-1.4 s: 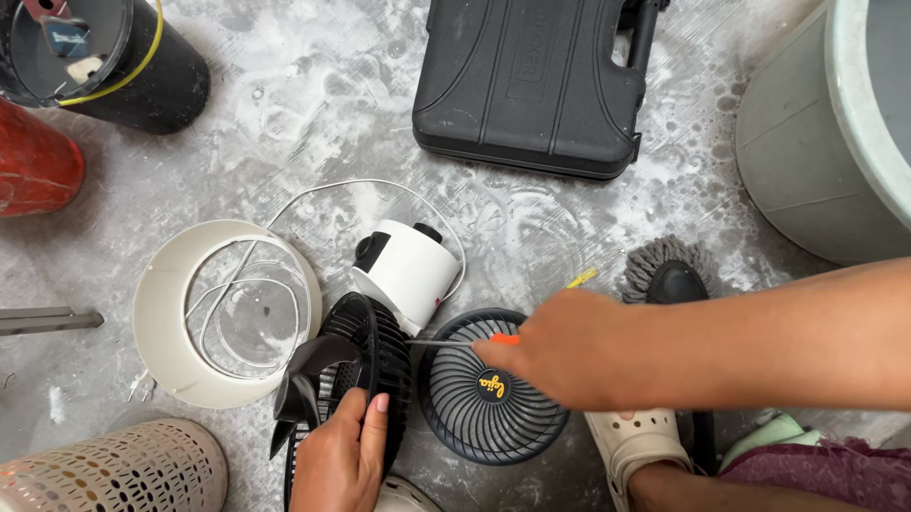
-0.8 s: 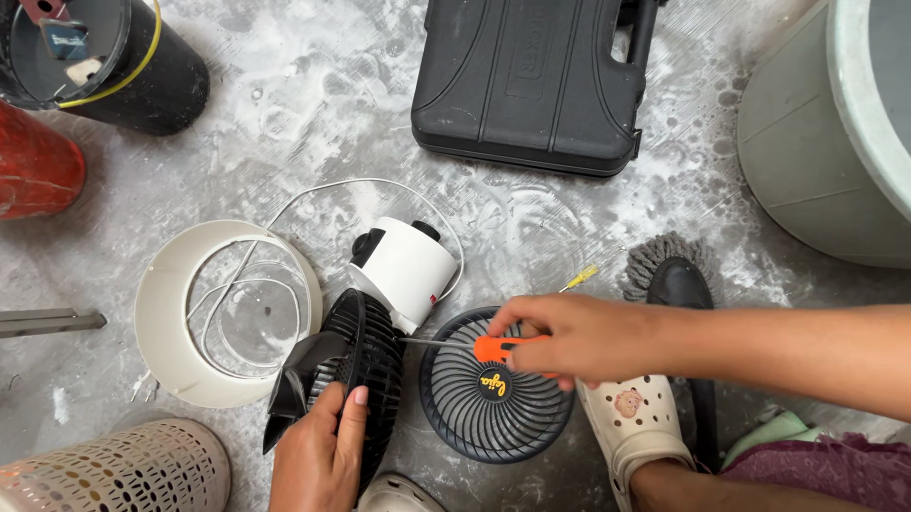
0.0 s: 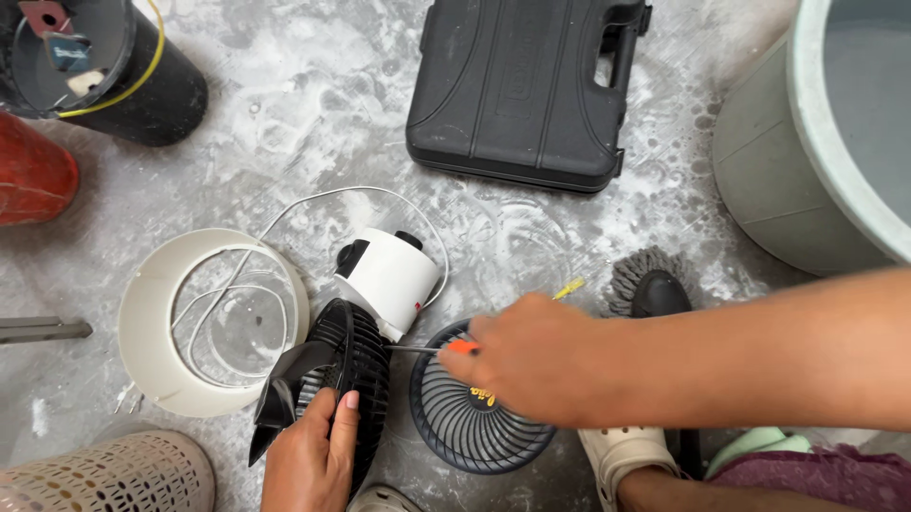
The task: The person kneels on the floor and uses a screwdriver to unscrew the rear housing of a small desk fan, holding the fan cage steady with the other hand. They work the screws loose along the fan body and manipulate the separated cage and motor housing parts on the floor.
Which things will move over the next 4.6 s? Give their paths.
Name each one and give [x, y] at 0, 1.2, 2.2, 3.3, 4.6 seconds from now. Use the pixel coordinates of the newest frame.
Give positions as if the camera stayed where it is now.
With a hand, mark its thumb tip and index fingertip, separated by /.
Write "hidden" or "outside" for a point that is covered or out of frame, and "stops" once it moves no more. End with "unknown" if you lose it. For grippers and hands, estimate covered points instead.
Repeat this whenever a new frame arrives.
small black and white desk fan: [349, 346] [408, 282] [414, 265] [416, 257] [463, 267]
orange and black screwdriver: [458, 350] [473, 202] [490, 213] [503, 192] [528, 185]
left hand: [350, 396]/[339, 422] [396, 218]/[392, 268] [410, 186]/[405, 225] [407, 179]/[400, 210] [455, 245]/[425, 264]
right hand: [496, 385]/[466, 357] [441, 136]/[483, 166] [484, 219]/[508, 169] [537, 199]/[533, 126] [517, 112]/[545, 132]

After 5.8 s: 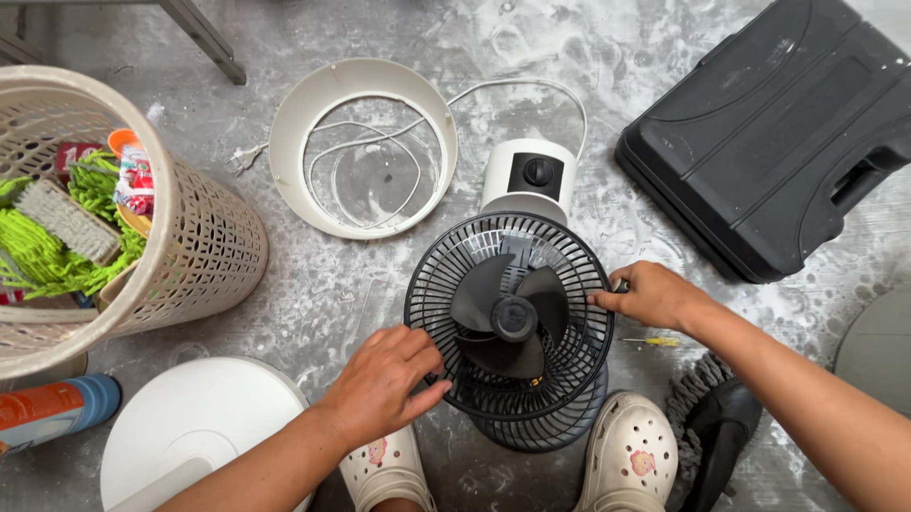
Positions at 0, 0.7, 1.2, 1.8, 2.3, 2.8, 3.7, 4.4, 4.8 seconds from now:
small black and white desk fan: [512, 287] [513, 282] [572, 301] [561, 276] [547, 273] [544, 273] [549, 277] [549, 272] [548, 265]
orange and black screwdriver: [618, 287] [607, 288] [678, 251] [724, 278] [724, 258] [722, 273] [690, 262] [696, 268] [690, 283]
left hand: [444, 389]/[429, 375] [554, 422]/[552, 388] [555, 394]/[565, 375] [510, 269]/[509, 259] [544, 240]/[498, 238] [531, 241]/[491, 238] [536, 247]/[491, 246] [541, 236]/[497, 234] [537, 228]/[488, 232]
right hand: [589, 300]/[609, 303] [583, 304]/[619, 320] [628, 271]/[651, 264] [738, 217]/[727, 232] [818, 186]/[806, 228] [828, 207]/[813, 249] [732, 198]/[770, 233] [755, 275]/[755, 241] [768, 308]/[743, 250]

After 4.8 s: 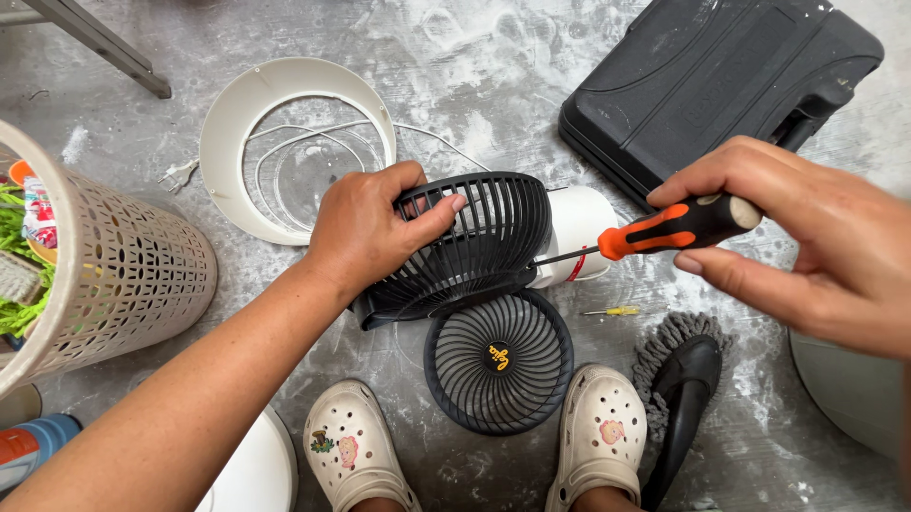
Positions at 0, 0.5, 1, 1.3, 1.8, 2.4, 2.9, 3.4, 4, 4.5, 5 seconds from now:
orange and black screwdriver: [619, 243] [629, 240] [613, 235] [620, 237] [633, 231] [611, 255] [615, 244] [631, 234] [617, 250] [625, 249] [633, 232]
left hand: [461, 204]/[415, 214] [463, 204]/[420, 211] [468, 213]/[426, 218] [468, 206]/[423, 215] [469, 203]/[420, 215] [467, 210]/[425, 216] [469, 209]/[425, 217] [468, 199]/[422, 211] [470, 211]/[425, 217] [473, 204]/[428, 213] [474, 209]/[433, 212]
right hand: [697, 261]/[668, 202] [688, 175]/[698, 186] [653, 204]/[647, 167] [658, 212]/[705, 177] [690, 190]/[718, 167] [680, 231]/[683, 232] [661, 201]/[665, 188] [697, 198]/[703, 179] [689, 207]/[678, 238] [673, 217]/[689, 227] [696, 226]/[678, 205]

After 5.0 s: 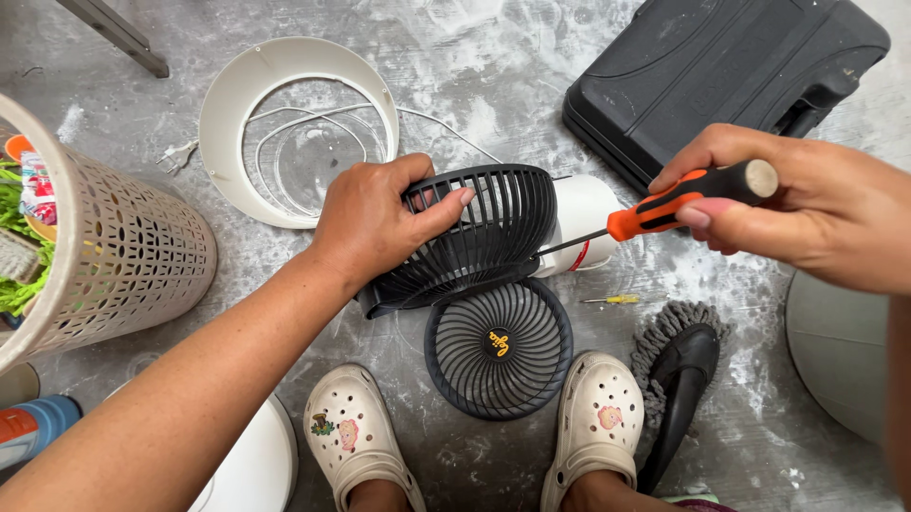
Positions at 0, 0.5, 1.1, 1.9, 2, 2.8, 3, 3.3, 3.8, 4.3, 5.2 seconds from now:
small black and white desk fan: [484, 233] [484, 231] [506, 234] [554, 236] [559, 235] [571, 231] [575, 231] [574, 228] [572, 223] [578, 226] [582, 220]
orange and black screwdriver: [628, 223] [629, 216] [681, 207] [742, 222] [754, 226] [774, 230] [785, 218] [736, 242] [795, 204] [781, 202] [811, 194]
left hand: [467, 197]/[424, 200] [463, 196]/[419, 201] [492, 193]/[446, 197] [570, 195]/[526, 192] [579, 191]/[530, 193] [594, 181]/[545, 186] [597, 184]/[543, 190] [595, 180]/[543, 187] [598, 170]/[549, 178] [602, 177]/[550, 180] [605, 166]/[554, 173]
right hand: [692, 218]/[674, 196] [700, 220]/[689, 176] [719, 214]/[751, 194] [778, 243]/[806, 196] [774, 222]/[842, 216] [780, 238]/[863, 218] [784, 227]/[860, 225] [816, 252]/[746, 208] [847, 221]/[898, 200] [843, 221]/[889, 175] [837, 176]/[908, 187]

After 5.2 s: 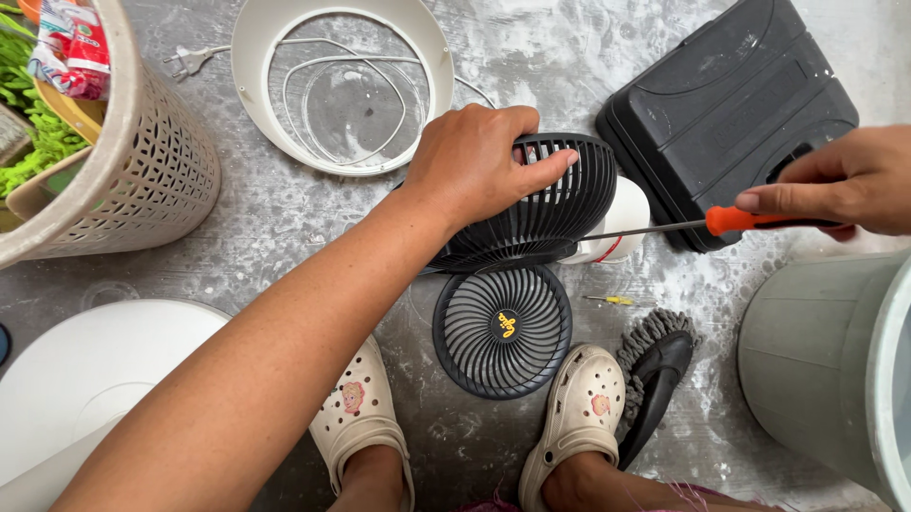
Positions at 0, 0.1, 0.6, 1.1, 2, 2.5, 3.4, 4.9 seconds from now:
small black and white desk fan: [538, 206] [540, 205] [537, 212] [540, 212] [542, 198] [535, 197] [536, 189] [540, 178]
orange and black screwdriver: [723, 220] [725, 220] [696, 214] [712, 216] [718, 217] [691, 225] [703, 209] [728, 202]
left hand: [568, 159]/[519, 158] [570, 159]/[517, 159] [568, 176]/[518, 169] [573, 177]/[522, 170] [573, 154]/[524, 152] [569, 158]/[519, 155] [567, 148]/[520, 146] [573, 132]/[520, 130]
right hand: [745, 208]/[792, 227] [741, 219]/[789, 231] [731, 237]/[745, 199] [727, 217]/[764, 205] [750, 201]/[776, 218] [736, 249]/[732, 219] [747, 229]/[741, 205] [751, 217]/[763, 187]

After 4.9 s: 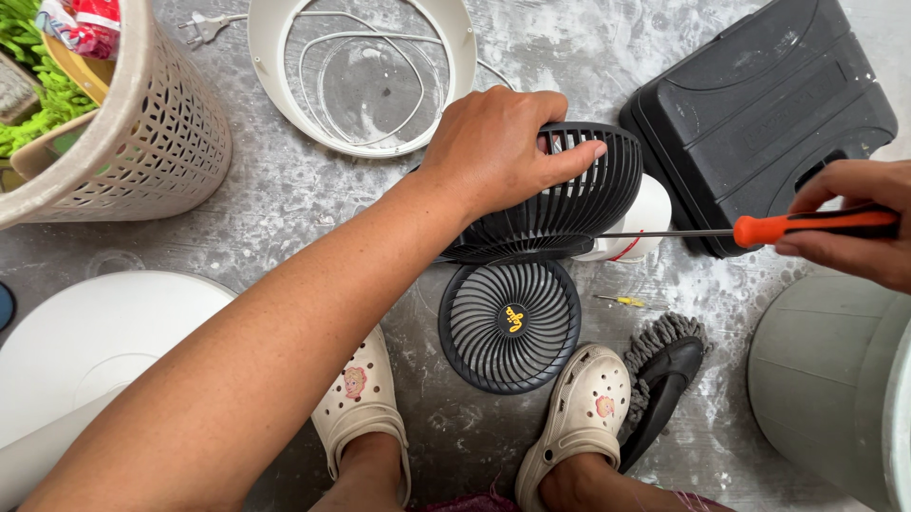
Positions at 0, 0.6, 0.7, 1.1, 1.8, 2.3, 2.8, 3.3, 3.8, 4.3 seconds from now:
orange and black screwdriver: [753, 230] hidden hidden hidden hidden [777, 295] [745, 251] [745, 245] [747, 247] [753, 245]
left hand: [597, 154]/[540, 146] [582, 152]/[527, 148] [579, 154]/[529, 152] [575, 163]/[531, 149] [580, 165]/[533, 158] [584, 168]/[534, 163] [588, 163]/[536, 160] [588, 163]/[536, 155] stops
right hand: [777, 249]/[792, 218] [794, 269]/[810, 244] [793, 273]/[809, 248] [791, 286]/[811, 265] [784, 296]/[805, 280] [784, 289]/[807, 277] [786, 265]/[809, 251] [799, 264]/[810, 243] [800, 265]/[811, 248] [795, 240]/[818, 233]

